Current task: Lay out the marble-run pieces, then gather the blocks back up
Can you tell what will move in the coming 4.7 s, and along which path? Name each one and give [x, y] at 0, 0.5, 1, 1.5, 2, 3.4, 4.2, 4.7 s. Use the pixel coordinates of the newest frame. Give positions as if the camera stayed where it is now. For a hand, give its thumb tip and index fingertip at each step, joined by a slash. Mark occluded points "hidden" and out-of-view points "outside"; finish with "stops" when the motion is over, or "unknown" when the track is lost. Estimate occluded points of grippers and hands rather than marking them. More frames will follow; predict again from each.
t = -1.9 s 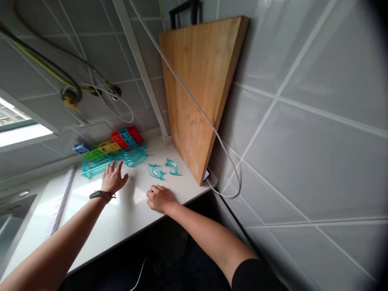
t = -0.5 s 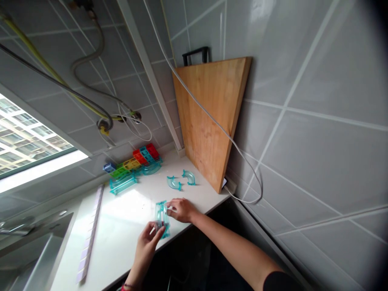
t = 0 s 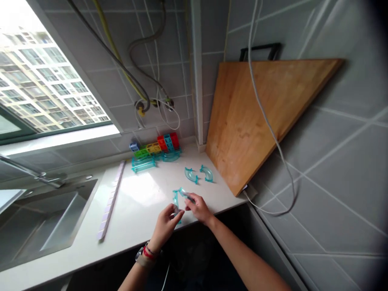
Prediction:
short curved teal track: [184, 195] [181, 181] [177, 175] stops
short curved teal track: [176, 202] [158, 188] [161, 176] [157, 175] [160, 177] stops
straight teal track: [144, 164] [144, 164] [144, 164] [144, 164] [144, 164] [146, 170] [152, 172] [146, 176]
straight teal track: [144, 167] [144, 167] [144, 167] [144, 167] [144, 167] [147, 171] [162, 171] [155, 193]
left hand: [182, 212]/[177, 216] [164, 192]/[162, 192] [167, 185]/[166, 181] [157, 182]/[161, 173] [142, 177]/[142, 167] [141, 173]/[141, 173] [151, 174]/[154, 176] [145, 176]/[141, 170]
right hand: [186, 198]/[183, 194] [178, 187]/[176, 180] [166, 173]/[162, 172] [163, 179]/[161, 178] [160, 181]/[161, 185] [159, 179]/[161, 184] [159, 177]/[164, 182] [154, 199]/[159, 194]

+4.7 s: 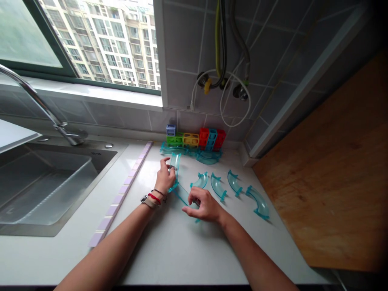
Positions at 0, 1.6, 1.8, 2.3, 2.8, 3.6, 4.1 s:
straight teal track: [184, 200] [184, 190] stops
long curved teal track: [209, 158] [209, 158] [209, 158] [209, 158] [209, 158] [208, 161] [219, 199]
long curved teal track: hidden hidden hidden hidden hidden [207, 159] [214, 197]
left hand: [175, 169]/[172, 160] [215, 205]/[212, 187] [216, 206]/[212, 189] [216, 206]/[212, 190] [211, 203]/[209, 191] [211, 203]/[207, 195] [216, 212]/[215, 196]
right hand: [184, 210]/[192, 206] [158, 244]/[157, 217] [157, 243]/[156, 217] [157, 244]/[160, 213] [191, 173]/[190, 169] [209, 162]/[208, 154] [221, 207]/[223, 188]

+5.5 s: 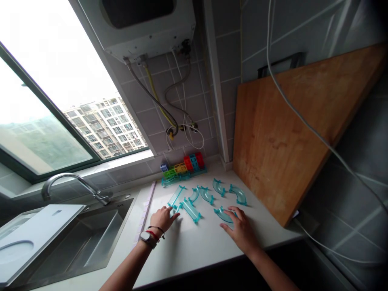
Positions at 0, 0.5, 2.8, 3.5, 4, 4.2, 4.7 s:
long teal track: [172, 181] hidden [190, 242] [178, 242] [162, 193] [167, 188] [167, 195]
long teal track: hidden hidden [225, 243] [248, 193] [251, 198] stops
left hand: [177, 213]/[171, 212] [173, 186]/[171, 181] [194, 259]/[190, 273] [181, 252]/[176, 258] [164, 199]/[160, 200] [169, 192]/[167, 191] [171, 178]/[169, 174]
right hand: [225, 223]/[223, 213] [223, 225]/[219, 214] [223, 251]/[223, 236] [243, 199]/[240, 195] [240, 220]/[235, 219] stops

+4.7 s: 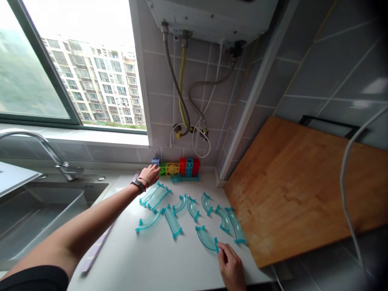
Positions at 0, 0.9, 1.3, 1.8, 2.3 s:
blue cube block: [156, 162] hidden hidden [161, 160] [180, 183]
left hand: [160, 177]/[159, 171] [162, 167]/[162, 162] [162, 170]/[162, 165] [166, 166]/[165, 162] [184, 189]/[184, 183]

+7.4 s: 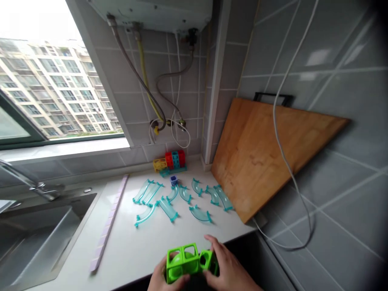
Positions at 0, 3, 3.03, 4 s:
green cube block: [175, 264] [152, 259] [149, 253] [136, 189]
green cube block: [190, 259] [194, 234] [194, 234] [189, 229]
green cube block: [207, 260] [222, 218] stops
right hand: [210, 271]/[204, 238] [191, 243]/[191, 227] [191, 244]/[190, 227] [196, 240]/[189, 221]

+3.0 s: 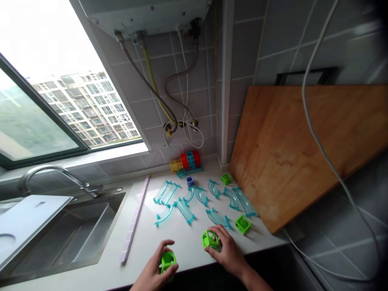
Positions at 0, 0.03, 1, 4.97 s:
green cube block: [168, 261] [166, 254] [156, 189] [137, 200]
green cube block: [210, 239] [210, 240] [206, 233] [198, 238]
yellow block: [176, 166] [176, 166] [176, 166] outside
left hand: [176, 264]/[175, 245] [173, 258]/[171, 239] [160, 187]/[158, 184] [139, 269]/[162, 261]
right hand: [207, 250]/[207, 232] [208, 250]/[206, 231] [214, 245]/[205, 225] [194, 264]/[195, 249]

